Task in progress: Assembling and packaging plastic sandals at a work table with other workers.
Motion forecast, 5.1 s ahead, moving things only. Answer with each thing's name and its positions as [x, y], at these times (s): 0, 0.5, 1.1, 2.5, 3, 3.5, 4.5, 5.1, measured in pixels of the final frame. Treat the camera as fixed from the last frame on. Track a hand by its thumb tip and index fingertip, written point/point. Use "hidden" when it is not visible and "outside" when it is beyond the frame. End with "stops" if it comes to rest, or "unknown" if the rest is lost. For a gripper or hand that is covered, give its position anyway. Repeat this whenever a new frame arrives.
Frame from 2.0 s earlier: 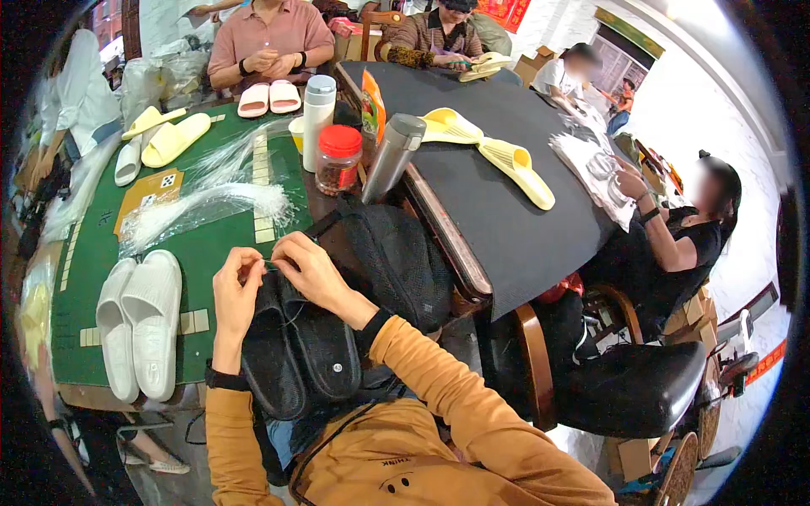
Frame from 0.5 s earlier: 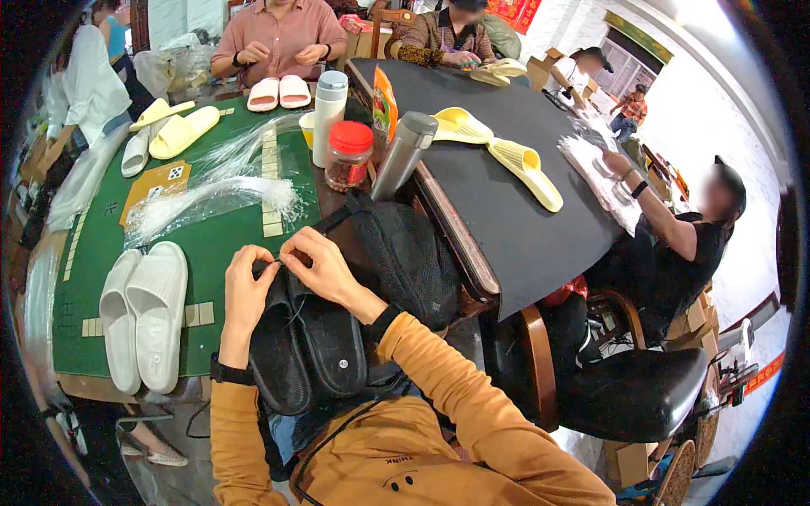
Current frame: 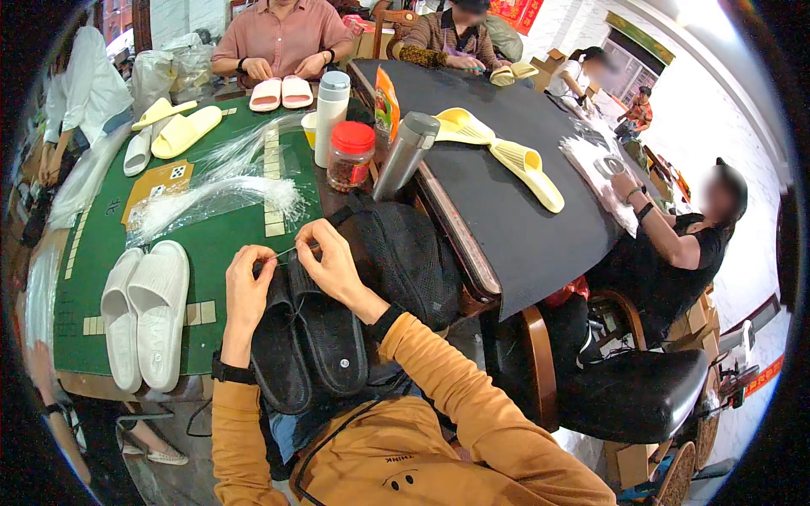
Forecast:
pair of black sandals: [310, 336] [310, 338] [307, 336] [303, 329] [309, 317] [301, 319] [145, 304] [118, 319]
yellow left-foot sandal: [462, 126] [462, 126] [462, 126] [462, 126] [462, 126] [462, 126] [462, 126] [515, 140]
yellow right-foot sandal: [526, 172] [526, 172] [526, 172] [526, 172] [526, 172] [526, 172] [520, 160] [566, 132]
left hand: [272, 261]/[269, 256] [277, 263]/[274, 257] [277, 265]/[267, 264] [262, 257]/[262, 244] [301, 337]/[296, 315] [306, 355]/[298, 321] [159, 342]/[144, 315] [237, 367]/[224, 337]
right hand: [301, 243]/[304, 239] [288, 258]/[293, 254] [289, 256]/[293, 251] [305, 238]/[310, 234] [307, 237]/[310, 232] [454, 210]/[446, 207] [514, 155]/[513, 158] [592, 122]/[575, 101]

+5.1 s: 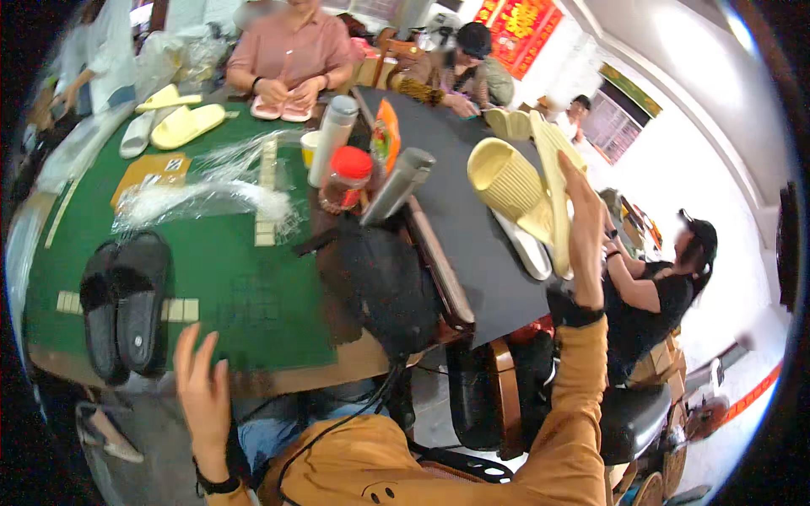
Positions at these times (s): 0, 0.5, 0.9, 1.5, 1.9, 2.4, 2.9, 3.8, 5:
yellow left-foot sandal: [510, 187] [239, 337] [246, 343] [245, 344] [245, 344] [234, 341] [254, 334] stops
yellow right-foot sandal: [554, 183] [323, 300] [329, 321] [315, 335] [319, 332] [292, 337] [312, 328] stops
thin plastic tie: hidden [382, 259] [377, 268] [370, 288] [377, 285] [349, 299] [353, 317] [369, 307] [284, 324]
left hand: [218, 367]/[209, 335] [228, 362]/[184, 326] [252, 371]/[223, 328] [188, 337]/[170, 312] [168, 338]/[144, 309] [231, 370]/[202, 330] [249, 373]/[227, 329] [281, 404]/[284, 401] [304, 354]/[267, 306]
right hand: [578, 177]/[565, 156] [338, 299]/[323, 275] [317, 341]/[310, 310] [349, 334]/[340, 325] [351, 332]/[346, 320] [332, 339]/[322, 330] [347, 354]/[326, 335] [396, 318]/[382, 299] [294, 331]/[291, 308]

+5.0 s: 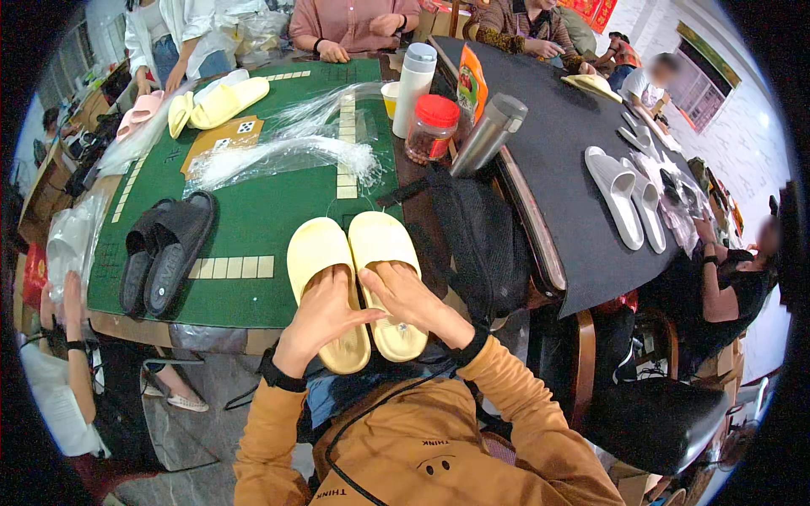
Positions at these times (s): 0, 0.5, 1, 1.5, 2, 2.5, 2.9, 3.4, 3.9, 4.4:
thin plastic tie: [361, 281] [361, 278] [359, 272] [377, 207] [351, 216] [336, 221] [353, 212] stops
left hand: [379, 312]/[343, 262] [382, 307]/[346, 267] [364, 286]/[348, 263] [374, 282]/[344, 260] [379, 287]/[349, 268] [381, 279]/[351, 271] [364, 287]/[349, 275] [353, 221]/[354, 206] [348, 214]/[352, 211] [345, 212]/[349, 211]
right hand: [371, 287]/[369, 264] [364, 279]/[361, 272] [361, 277]/[373, 281] [406, 217]/[407, 211] [363, 200]/[353, 180] [340, 218]/[340, 216] [368, 198]/[363, 197] [358, 215]/[359, 210] [365, 208]/[365, 202] [360, 216]/[363, 210]

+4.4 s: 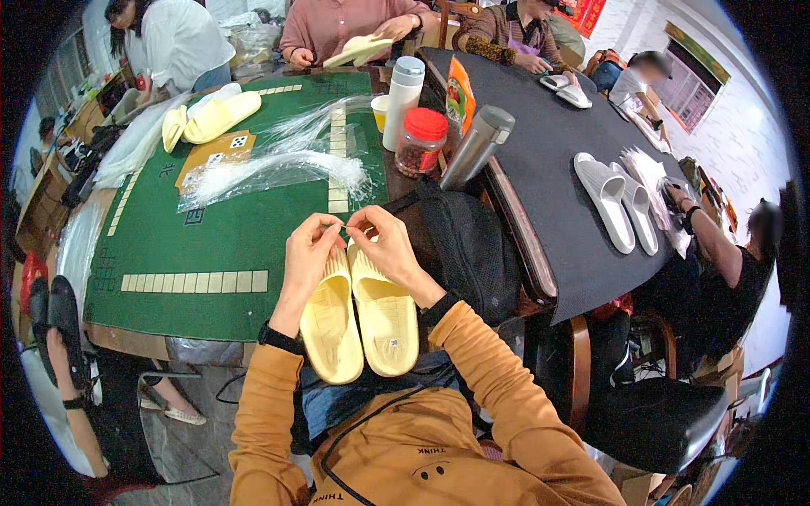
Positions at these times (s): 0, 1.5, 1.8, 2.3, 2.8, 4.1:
yellow left-foot sandal: [329, 311] [331, 315] [335, 314] [331, 313] [335, 314] [318, 295]
pair of white sandals: [615, 202] [615, 202] [615, 202] [615, 202] [615, 199] [562, 223]
left hand: [338, 226]/[341, 225] [328, 236]/[325, 237] [328, 234]/[325, 235] [325, 233]/[326, 232] [334, 241]/[337, 229] [369, 346]/[356, 297]
right hand: [352, 230]/[354, 224] [346, 236]/[346, 232] [346, 236]/[348, 235] [392, 285]/[389, 272] [598, 227]/[614, 212] [592, 223]/[590, 213]

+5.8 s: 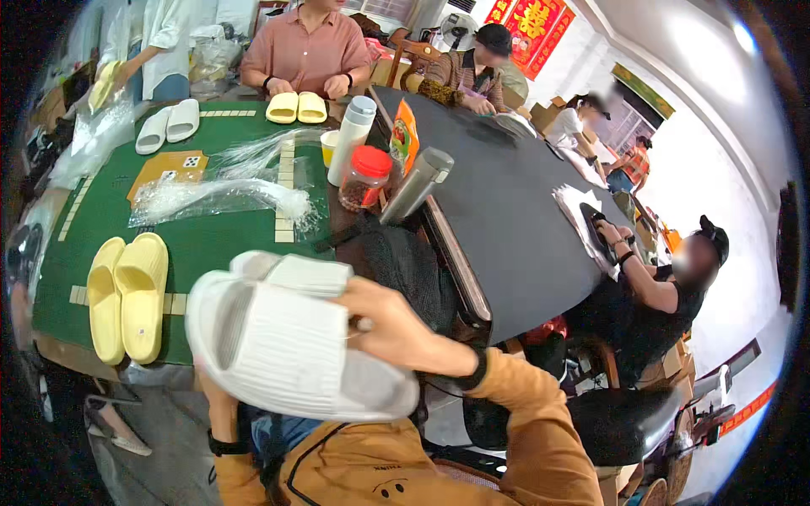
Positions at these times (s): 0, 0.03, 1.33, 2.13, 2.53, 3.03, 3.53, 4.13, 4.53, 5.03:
pair of white sandals: [294, 336] [288, 339] [272, 322] [302, 331] [306, 330] stops
clear bag of plastic ties: [220, 199] [220, 199] [220, 199] [220, 199] [220, 199] [220, 199] [235, 207] [241, 211] [211, 221] [228, 215]
thin plastic tie: hidden hidden hidden [325, 237] [364, 227] [375, 241] [370, 270] [365, 245] hidden hidden
left hand: [210, 348]/[207, 327] [212, 345]/[206, 323] [216, 332]/[205, 296] [240, 343]/[237, 306] [247, 342]/[245, 303] [231, 268]/[232, 258] [265, 214]/[272, 188] [268, 208]/[267, 200] [239, 199]/[240, 193] [247, 199]/[249, 190]
right hand: [338, 337]/[322, 312] [329, 337]/[312, 311] [341, 306]/[340, 303] [337, 251]/[337, 242] [398, 246]/[393, 231] [404, 265]/[395, 248] [403, 289]/[394, 283] [409, 260]/[396, 256] [525, 243]/[524, 233] [347, 244]/[371, 194]

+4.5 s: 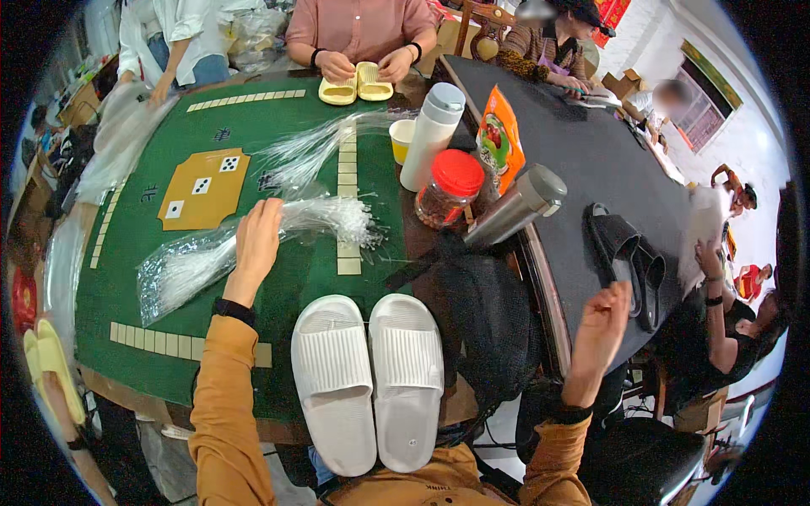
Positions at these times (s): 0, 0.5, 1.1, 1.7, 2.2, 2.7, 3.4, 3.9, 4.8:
clear bag of plastic ties: [247, 240] [263, 240] [257, 251] [276, 232] [270, 236] stops
thin plastic tie: hidden hidden hidden [409, 231] [366, 351] [425, 382] [397, 405] [397, 475] [370, 397]
left hand: [277, 213]/[278, 205] [287, 218]/[288, 206] [321, 249]/[329, 214] [319, 229]/[329, 200] [361, 352]/[372, 327] [361, 388]/[360, 385] [379, 416]/[378, 416] [375, 477]/[373, 475] [351, 408]/[339, 404]
right hand: [621, 295]/[622, 279] [417, 291]/[449, 224] [369, 248]/[370, 238] [417, 259]/[410, 221] [392, 369]/[381, 366] [503, 354]/[512, 312] [433, 404]/[425, 395] [440, 474]/[426, 472] [412, 421]/[400, 397]

